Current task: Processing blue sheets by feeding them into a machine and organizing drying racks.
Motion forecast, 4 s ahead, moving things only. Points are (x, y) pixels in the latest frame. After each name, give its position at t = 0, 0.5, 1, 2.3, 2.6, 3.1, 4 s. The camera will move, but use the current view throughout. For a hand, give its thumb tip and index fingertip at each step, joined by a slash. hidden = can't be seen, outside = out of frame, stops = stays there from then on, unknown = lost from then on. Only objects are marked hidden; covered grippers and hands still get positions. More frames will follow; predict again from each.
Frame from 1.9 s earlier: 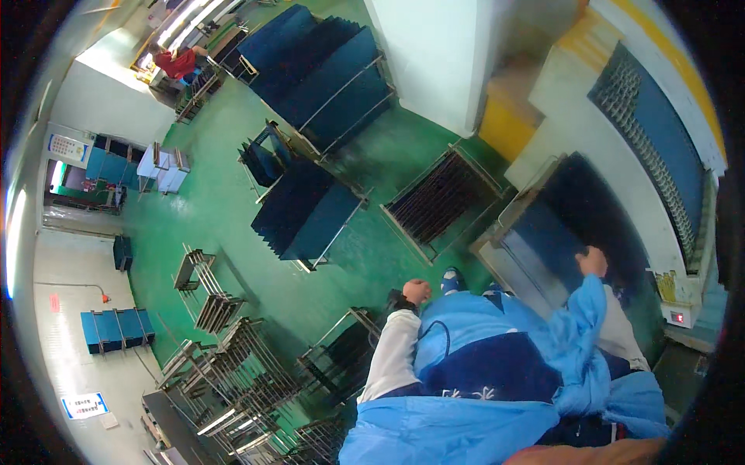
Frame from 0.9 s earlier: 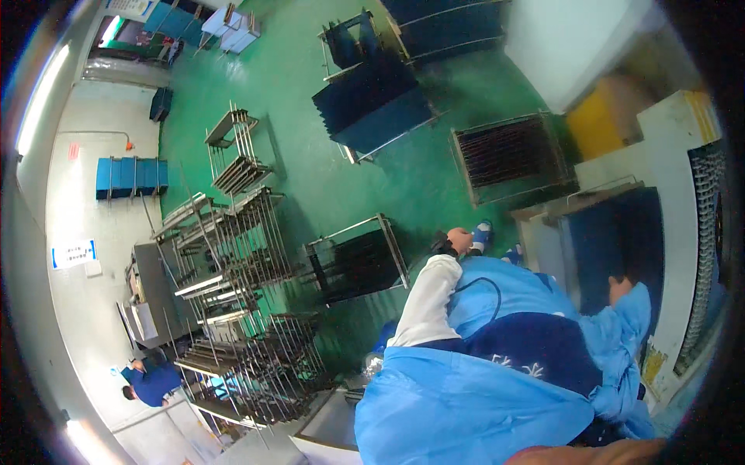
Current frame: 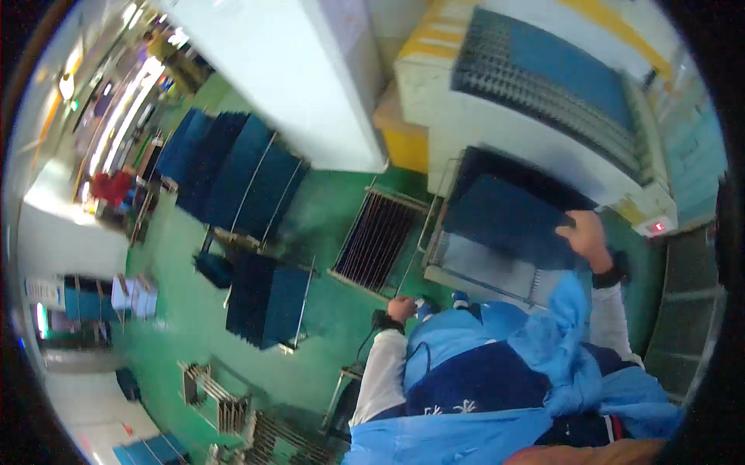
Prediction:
blue sheet: hidden hidden hidden hidden hidden (596, 156) (566, 122)
blue sheet: (512, 221) (527, 168) (521, 179) (522, 172) (541, 164) (539, 160) (476, 137)
left hand: (413, 298)/(413, 300) (437, 259)/(439, 260) (444, 232)/(438, 237) (444, 211)/(447, 219) (447, 209)/(449, 218) (445, 203)/(449, 215) (409, 202)/(414, 206)
right hand: (562, 229)/(570, 213) (578, 199)/(574, 191) (581, 196)/(569, 191) (570, 186)/(560, 186) (591, 187)/(585, 183) (603, 183)/(599, 183) (567, 154)/(561, 157)

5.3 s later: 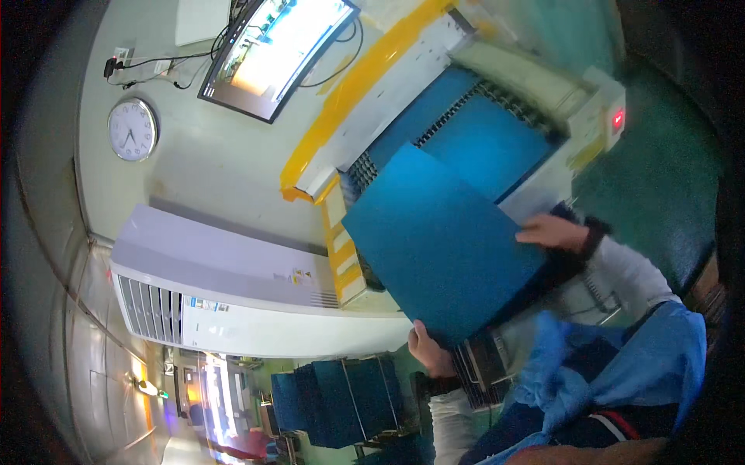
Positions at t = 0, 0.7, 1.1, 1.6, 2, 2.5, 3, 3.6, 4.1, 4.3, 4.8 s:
blue sheet: (421, 112) (415, 115) (411, 121) (401, 131) (400, 131) (399, 118) (399, 118) (399, 118) hidden hidden hidden
blue sheet: (483, 145) (483, 145) (483, 145) (483, 145) (483, 145) (430, 160) (435, 157) (422, 144) stops
blue sheet: (440, 244) (349, 305) (347, 307) (357, 304) (348, 311) (361, 296) (370, 297) (395, 265) (493, 240) (507, 234) (499, 232)
left hand: (413, 327)/(425, 329) (367, 388)/(377, 382) (363, 374)/(373, 369) (366, 375)/(375, 370) (365, 383)/(374, 377) (368, 374)/(379, 370) (378, 380)/(384, 376) (383, 368)/(392, 373) (409, 323)/(409, 323) (420, 332)/(421, 331) (488, 362)/(491, 363)
right hand: (518, 237)/(519, 239) (430, 117)/(438, 99) (421, 118)/(428, 99) (412, 125)/(418, 105) (413, 126)/(421, 108) (428, 174)/(424, 150) (423, 181)/(417, 158) (437, 184)/(433, 200) (551, 193)/(541, 199) (571, 197)/(560, 199) (556, 239)/(553, 243)

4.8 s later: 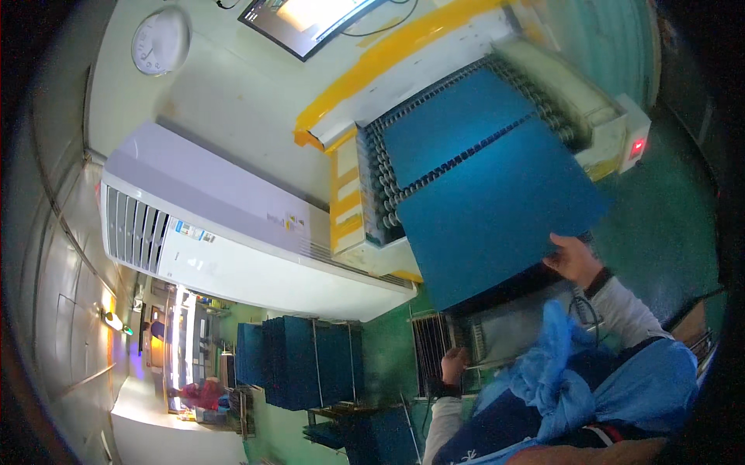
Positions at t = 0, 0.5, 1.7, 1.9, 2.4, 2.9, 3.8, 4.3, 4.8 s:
blue sheet: (501, 215) (468, 211) (430, 218) (416, 212) (394, 197) (396, 200) (419, 212) (433, 202) (373, 229)
left hand: (463, 348)/(465, 351) (483, 375)/(483, 376) (442, 390)/(407, 397) (436, 386)/(404, 391) (432, 385)/(402, 391) (434, 385)/(403, 391) (432, 381)/(404, 390) (435, 381)/(405, 388) (435, 387)/(405, 393)
right hand: (555, 233)/(552, 237) (559, 219)/(555, 225) (532, 232)/(528, 240) (532, 224)/(527, 232) (519, 210)/(514, 219) (515, 205)/(512, 213) (520, 195)/(513, 198) (522, 188)/(517, 189) (493, 232)/(492, 240)

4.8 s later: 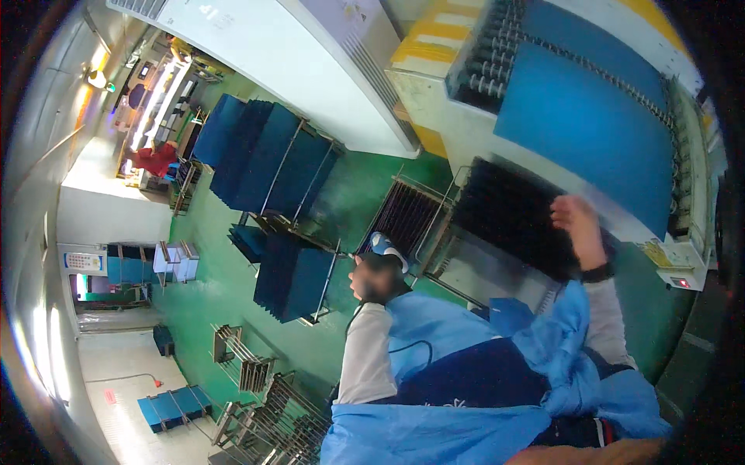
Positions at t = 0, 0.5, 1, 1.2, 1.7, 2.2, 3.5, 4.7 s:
right hand: (571, 200)/(561, 203) (513, 270)/(515, 251) (519, 278)/(525, 267) (522, 262)/(528, 260) stops

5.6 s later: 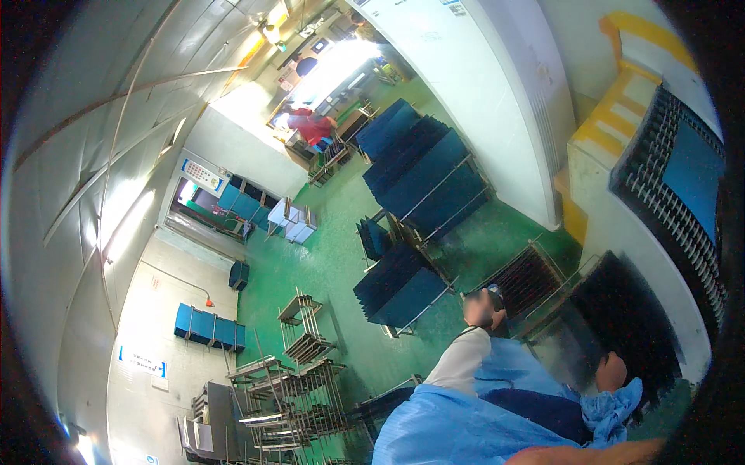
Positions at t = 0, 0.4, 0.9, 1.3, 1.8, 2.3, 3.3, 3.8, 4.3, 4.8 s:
blue sheet: hidden hidden hidden hidden hidden hidden (582, 337) (598, 334) (665, 307) (682, 271)
left hand: (503, 311)/(484, 288) (505, 312)/(484, 288) (506, 312)/(485, 288) (505, 311)/(486, 287) (504, 309)/(485, 286) (505, 311)/(486, 288) (507, 309)/(488, 289) (508, 310)/(489, 289) (503, 310)/(485, 287) (521, 287)/(513, 282)
right hand: (604, 360)/(610, 360) (604, 360)/(610, 359) (605, 360)/(610, 360) (605, 362)/(610, 362) (605, 361)/(611, 360) (605, 361)/(611, 361) (605, 363)/(611, 361) (620, 366)/(629, 359) (679, 357)/(680, 355) (683, 344)/(699, 324)

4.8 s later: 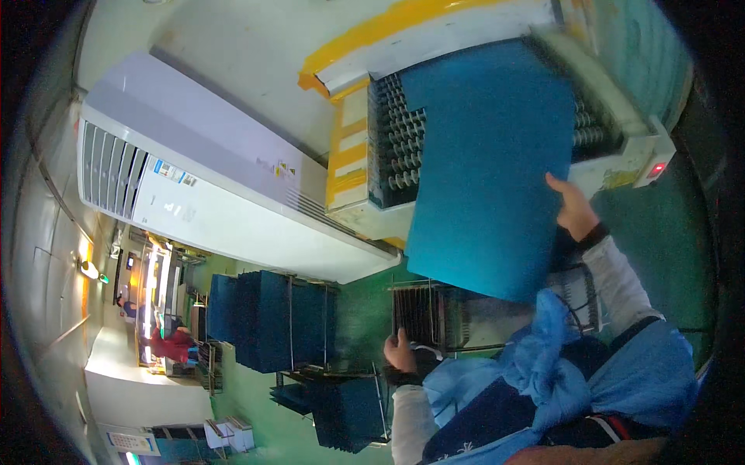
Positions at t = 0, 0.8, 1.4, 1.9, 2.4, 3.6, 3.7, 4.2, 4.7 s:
blue sheet: hidden hidden (569, 136) (511, 121) (519, 111) (520, 100) (523, 98) (550, 87) (550, 87)
blue sheet: (489, 180) (492, 186) (426, 178) (337, 166) (352, 162) (358, 158) (363, 156) (406, 161) (528, 207)
left hand: (402, 332)/(395, 335) (462, 286)/(460, 297) (382, 296)/(380, 280) (323, 325)/(325, 313) (326, 315)/(334, 306) (334, 320)/(345, 305) (334, 324)/(345, 308) (362, 316)/(364, 292) (435, 294)/(438, 283)
right hand: (551, 203)/(544, 178) (556, 195)/(543, 197) (553, 184)/(555, 196) (515, 159)/(510, 166) (487, 168)/(488, 157) (483, 153)/(483, 130) (482, 151)/(482, 128) (497, 216)/(479, 196) (528, 314)/(508, 303)

